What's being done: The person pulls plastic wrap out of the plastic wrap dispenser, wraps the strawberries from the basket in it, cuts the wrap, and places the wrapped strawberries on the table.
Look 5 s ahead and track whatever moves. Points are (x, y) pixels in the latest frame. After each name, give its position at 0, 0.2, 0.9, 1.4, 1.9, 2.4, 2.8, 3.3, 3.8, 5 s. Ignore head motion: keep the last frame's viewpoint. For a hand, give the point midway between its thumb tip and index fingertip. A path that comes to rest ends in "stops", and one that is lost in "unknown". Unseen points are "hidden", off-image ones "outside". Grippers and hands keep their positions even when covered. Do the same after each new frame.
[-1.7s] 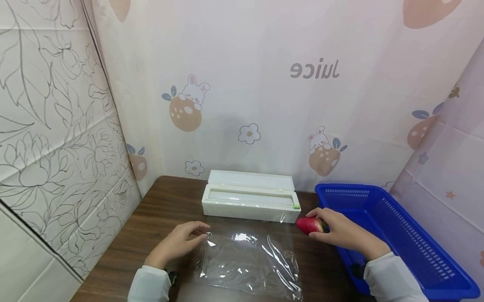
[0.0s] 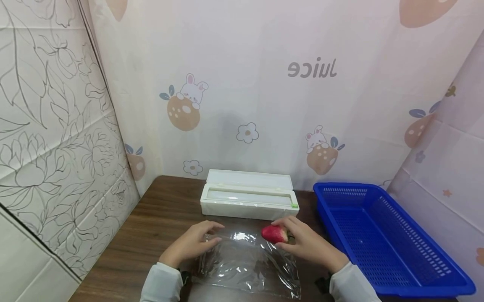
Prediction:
red strawberry: (275, 234) (270, 236) (258, 240) (253, 244) (250, 249) (249, 254) (249, 260) (248, 264) (246, 266) (245, 267)
left hand: (230, 235) (232, 236) (245, 242) (251, 246) (250, 250) (251, 256) (251, 261) (249, 266) (247, 268) (246, 269)
right hand: (282, 237) (277, 239) (265, 242) (262, 246) (259, 251) (260, 256) (260, 263) (258, 268) (257, 270) (253, 269)

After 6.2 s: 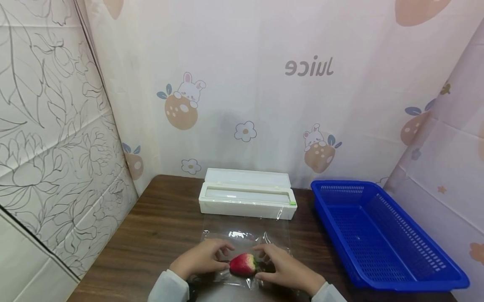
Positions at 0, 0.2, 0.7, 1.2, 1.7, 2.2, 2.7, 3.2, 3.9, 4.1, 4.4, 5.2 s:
clear plastic wrap sheet: (244, 250) (244, 250) (244, 250) (245, 250) (246, 248) (246, 246) (247, 245) (247, 241) (247, 238) stops
left hand: (238, 261) (234, 261) (227, 278) (225, 282) (225, 282) (225, 277) (255, 271) (256, 268) (257, 265) (256, 265) (255, 260) (255, 256)
right hand: (262, 264) (266, 266) (272, 286) (274, 288) (275, 286) (276, 282) (274, 277) (275, 276) (276, 268) (276, 265) (277, 261) (267, 258)

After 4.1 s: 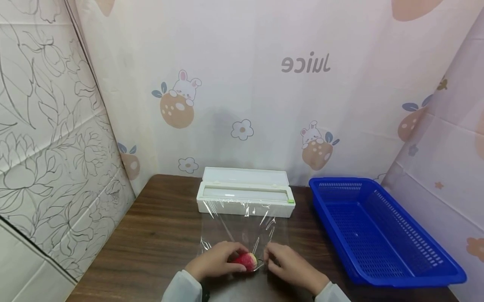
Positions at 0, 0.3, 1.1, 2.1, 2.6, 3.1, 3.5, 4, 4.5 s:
red strawberry: (244, 262) (244, 259) (244, 256) (242, 254) (242, 254) (242, 253) (241, 252) (240, 248) (241, 246)
clear plastic wrap sheet: (244, 238) (244, 237) (244, 235) (243, 233) (243, 233) (243, 232) (243, 232) stops
left hand: (254, 263) (253, 259) (253, 254) (250, 247) (241, 243) (244, 253) (244, 253) (244, 248) (245, 248)
right hand: (275, 263) (276, 259) (265, 257) (256, 257) (254, 254) (254, 253) (253, 253) (252, 250) (253, 248)

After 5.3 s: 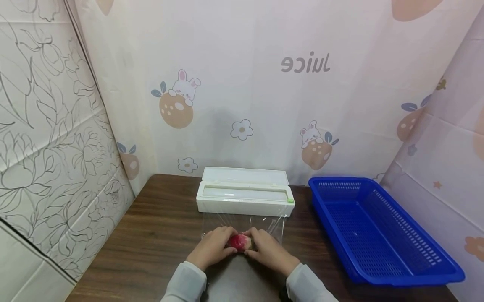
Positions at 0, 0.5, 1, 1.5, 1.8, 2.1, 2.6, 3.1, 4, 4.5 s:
red strawberry: (240, 242) (240, 241) (241, 238) (242, 237) (242, 237) (243, 237) (243, 235) (243, 233) (241, 228) (241, 226)
left hand: (244, 243) (245, 244) (246, 239) (246, 238) (250, 240) (250, 240) (251, 239) (251, 236) (251, 230) (250, 227)
right hand: (252, 245) (252, 244) (252, 238) (253, 237) (252, 236) (252, 237) (254, 238) (256, 231) (253, 230) (251, 229)

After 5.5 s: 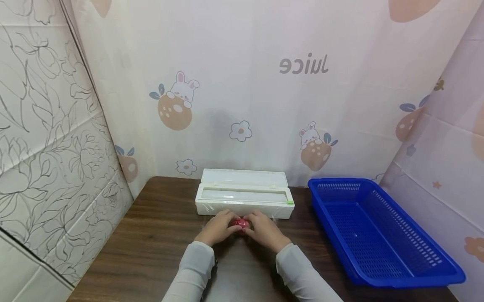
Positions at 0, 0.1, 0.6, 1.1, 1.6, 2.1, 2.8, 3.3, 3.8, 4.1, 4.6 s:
left hand: (248, 225) (247, 225) (247, 222) (242, 218) (250, 226) (250, 225) (243, 220) (210, 193) stops
right hand: (250, 225) (250, 225) (250, 222) (250, 222) (250, 221) (252, 221) (257, 220) (259, 217) (262, 214) (264, 213) (276, 201)

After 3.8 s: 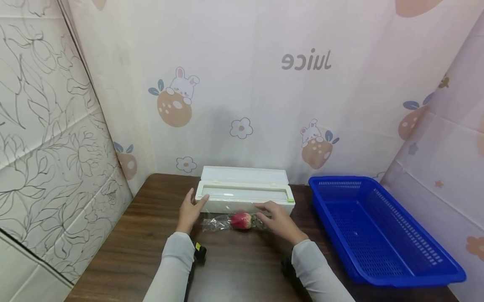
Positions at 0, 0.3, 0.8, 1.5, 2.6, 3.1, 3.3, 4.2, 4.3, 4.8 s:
green slide cutter: (290, 200) (290, 200) hidden hidden (288, 200) (287, 200) (286, 200) (282, 200) stops
right hand: (263, 212) (265, 212) (277, 199) (289, 196) (290, 202) (290, 203) (288, 203) (286, 203) stops

